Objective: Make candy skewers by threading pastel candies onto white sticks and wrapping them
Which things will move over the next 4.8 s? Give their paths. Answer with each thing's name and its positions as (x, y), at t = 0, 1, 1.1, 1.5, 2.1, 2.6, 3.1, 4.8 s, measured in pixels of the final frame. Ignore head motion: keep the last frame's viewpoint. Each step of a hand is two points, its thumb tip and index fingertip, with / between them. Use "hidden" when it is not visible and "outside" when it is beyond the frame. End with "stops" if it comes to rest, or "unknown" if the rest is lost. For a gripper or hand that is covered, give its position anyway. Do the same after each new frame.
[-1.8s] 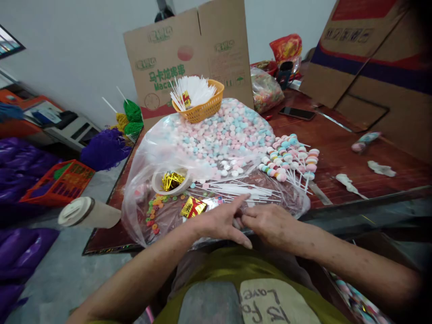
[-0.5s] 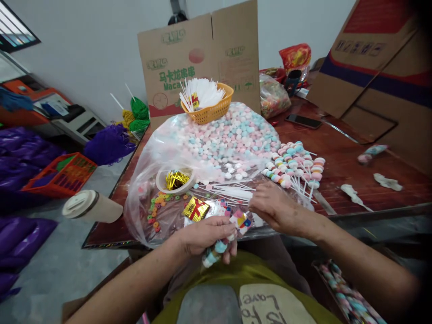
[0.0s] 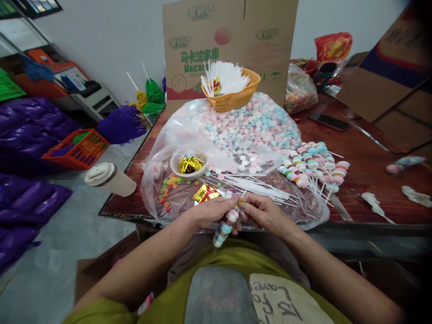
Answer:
pastel candy skewer in printed wrapper: (226, 227) (183, 218) (177, 217) (166, 214) (170, 210) (172, 211) (169, 210) (207, 216)
left hand: (243, 199)/(241, 221) (221, 228)/(216, 232) (203, 217)/(208, 218) (169, 194)/(171, 199) (170, 188)/(172, 189) (174, 188)/(174, 190) (169, 189)/(170, 192) (212, 192)/(213, 201)

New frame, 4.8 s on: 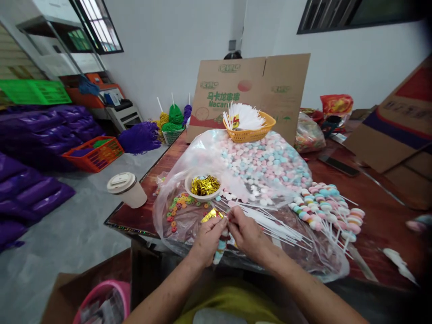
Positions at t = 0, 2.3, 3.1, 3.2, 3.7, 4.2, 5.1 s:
clear printed candy wrapper: hidden hidden (241, 238) (244, 234) (264, 225) (266, 231) (268, 210)
right hand: (229, 224)/(230, 224) (300, 259)/(297, 261) (248, 229)/(247, 233) (253, 228)/(252, 232) (280, 215)/(277, 208) (279, 228)/(276, 227) (328, 215)/(326, 222)

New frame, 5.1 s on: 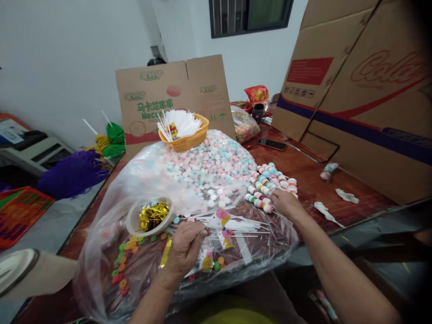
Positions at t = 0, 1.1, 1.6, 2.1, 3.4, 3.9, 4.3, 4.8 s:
pastel candy skewer: (267, 191) (236, 250) (232, 253) (212, 302) outside outside (113, 322) (118, 305)
clear printed candy wrapper: (215, 221) (231, 250) (230, 253) (219, 284) (186, 323) (143, 320) (113, 317) (119, 300)
left hand: (203, 235)/(209, 234) (242, 269)/(232, 254) (250, 278)/(242, 250) (219, 275)/(224, 292) (207, 294)/(204, 306) (161, 303)/(169, 298) (116, 282)/(122, 286) (122, 267)/(128, 267)
right hand: (270, 197)/(271, 203) (270, 243)/(273, 254) (241, 255)/(245, 263) (243, 236)/(252, 246) (209, 286)/(194, 280) (173, 292)/(178, 303) unknown

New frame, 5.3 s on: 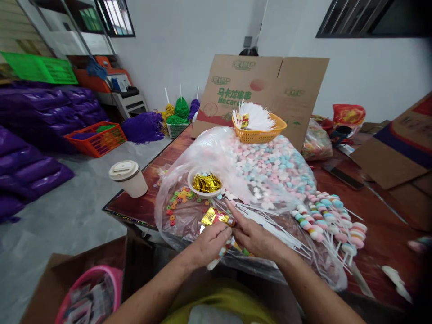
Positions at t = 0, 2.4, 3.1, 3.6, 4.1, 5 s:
pastel candy skewer: hidden hidden hidden hidden (312, 224) (293, 201)
clear printed candy wrapper: hidden (252, 231) (270, 226) (278, 238) (274, 224) (268, 223)
left hand: (235, 231)/(229, 241) (253, 226)/(249, 227) (272, 226)/(268, 227) (276, 240)/(268, 234) (265, 222)/(261, 229) (263, 227)/(257, 229)
right hand: (233, 229)/(224, 202) outside (276, 224)/(274, 227) (285, 231)/(287, 242) (329, 243)/(325, 247) (287, 219)/(281, 223)

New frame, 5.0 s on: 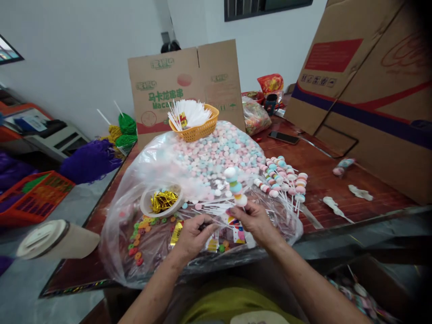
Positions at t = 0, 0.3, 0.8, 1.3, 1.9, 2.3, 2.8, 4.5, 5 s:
pastel candy skewer: (236, 187) (254, 199) (245, 224) (236, 235) (232, 235) (232, 233) (229, 239) (206, 277) (217, 264)
clear printed candy wrapper: (221, 219) (212, 215) (224, 229) (231, 236) (227, 236) (220, 234) (225, 239) (207, 276) (221, 257)
left hand: (216, 226)/(215, 230) (201, 222)/(207, 228) (210, 224)/(213, 235) (240, 253)/(237, 239) (236, 262)/(235, 233) (222, 239)/(211, 234) (239, 263)/(232, 243) unknown
right hand: (233, 208)/(233, 212) (280, 213)/(268, 209) (280, 220)/(264, 219) (259, 228)/(256, 233) (254, 230)/(252, 236) (259, 233)/(261, 240) (248, 235)/(246, 237) (243, 249)/(245, 249) (243, 233)/(245, 240)

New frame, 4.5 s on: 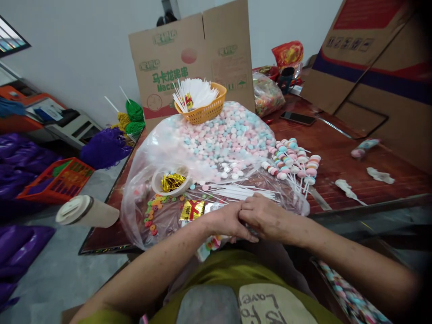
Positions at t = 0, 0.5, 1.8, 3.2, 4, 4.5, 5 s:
pastel candy skewer: (213, 244) (222, 234) (201, 234) (187, 251) (150, 242) (152, 238) (153, 237)
clear printed candy wrapper: (214, 243) (226, 228) (204, 230) (188, 249) (150, 239) (152, 235) (152, 234)
right hand: (248, 223)/(250, 223) (248, 209)/(250, 215) (219, 213)/(225, 218) (213, 225)/(205, 226) unknown

